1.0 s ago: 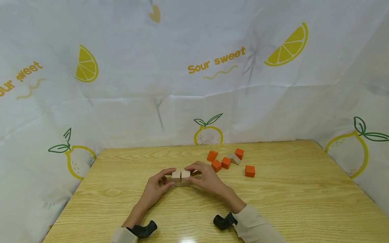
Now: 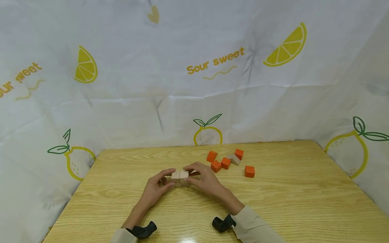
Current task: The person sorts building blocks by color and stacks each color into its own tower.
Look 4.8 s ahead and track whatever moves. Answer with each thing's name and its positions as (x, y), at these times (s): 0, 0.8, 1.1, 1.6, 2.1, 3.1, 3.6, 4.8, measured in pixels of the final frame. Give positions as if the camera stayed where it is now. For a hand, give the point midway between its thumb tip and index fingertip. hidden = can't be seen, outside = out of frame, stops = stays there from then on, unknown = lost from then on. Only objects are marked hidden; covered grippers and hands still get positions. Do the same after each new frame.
right hand: (188, 176) (188, 176) (189, 176) (201, 162) (221, 152) (240, 154) (239, 156) (239, 158)

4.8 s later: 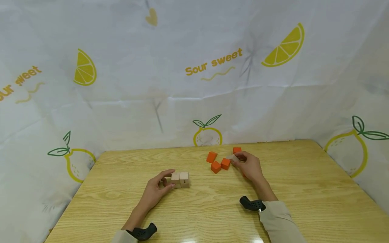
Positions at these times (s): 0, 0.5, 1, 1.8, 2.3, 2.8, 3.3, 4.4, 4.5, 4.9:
natural wooden triangular block: (234, 159) (232, 157) (229, 154) (213, 154) (201, 160) (191, 167) (185, 173) (178, 174) stops
right hand: (239, 159) (239, 156) (234, 153) (220, 154) (207, 161) (197, 167) (191, 174) (184, 175) stops

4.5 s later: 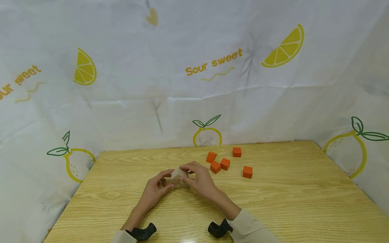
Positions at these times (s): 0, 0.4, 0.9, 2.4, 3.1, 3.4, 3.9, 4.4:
left hand: (178, 179) (178, 179) (177, 178) (174, 176) (171, 182) (187, 191) (213, 189) (218, 175)
right hand: (184, 175) (184, 175) (186, 174) (190, 173) (213, 176) (223, 176) (228, 171) (227, 169)

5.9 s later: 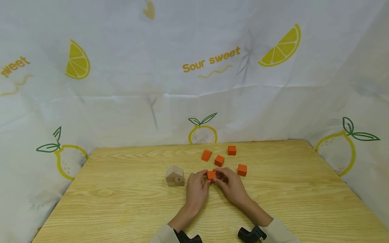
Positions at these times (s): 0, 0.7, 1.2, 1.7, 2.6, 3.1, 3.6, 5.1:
orange cube: (242, 170) (242, 170) (242, 170) (242, 170) (241, 169) (240, 170) (233, 172) (220, 181)
right hand: (218, 176) (217, 181) (227, 174) (251, 166) (248, 170) (247, 170) (239, 172) (225, 181)

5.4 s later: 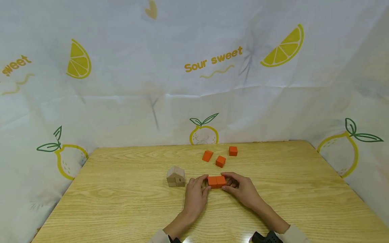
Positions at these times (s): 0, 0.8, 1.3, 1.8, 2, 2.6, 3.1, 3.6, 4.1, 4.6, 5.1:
orange cube: (221, 161) (221, 161) (221, 161) (221, 161) (220, 161) (221, 161) (222, 160) (221, 163) (219, 166) (216, 172) (213, 176)
right hand: (226, 182) (233, 164) (229, 161) (226, 161) (227, 162) (227, 161) (229, 160) (229, 163) (227, 167) (224, 172) (221, 176)

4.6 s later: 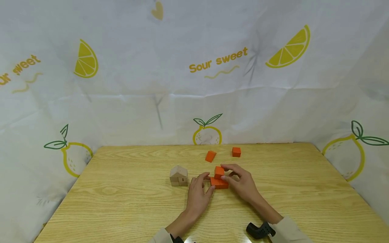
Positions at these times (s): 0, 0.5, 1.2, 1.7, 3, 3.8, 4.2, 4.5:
right hand: (227, 173) (224, 177) (223, 177) (223, 178) (232, 169) (245, 157) (245, 153) (244, 152)

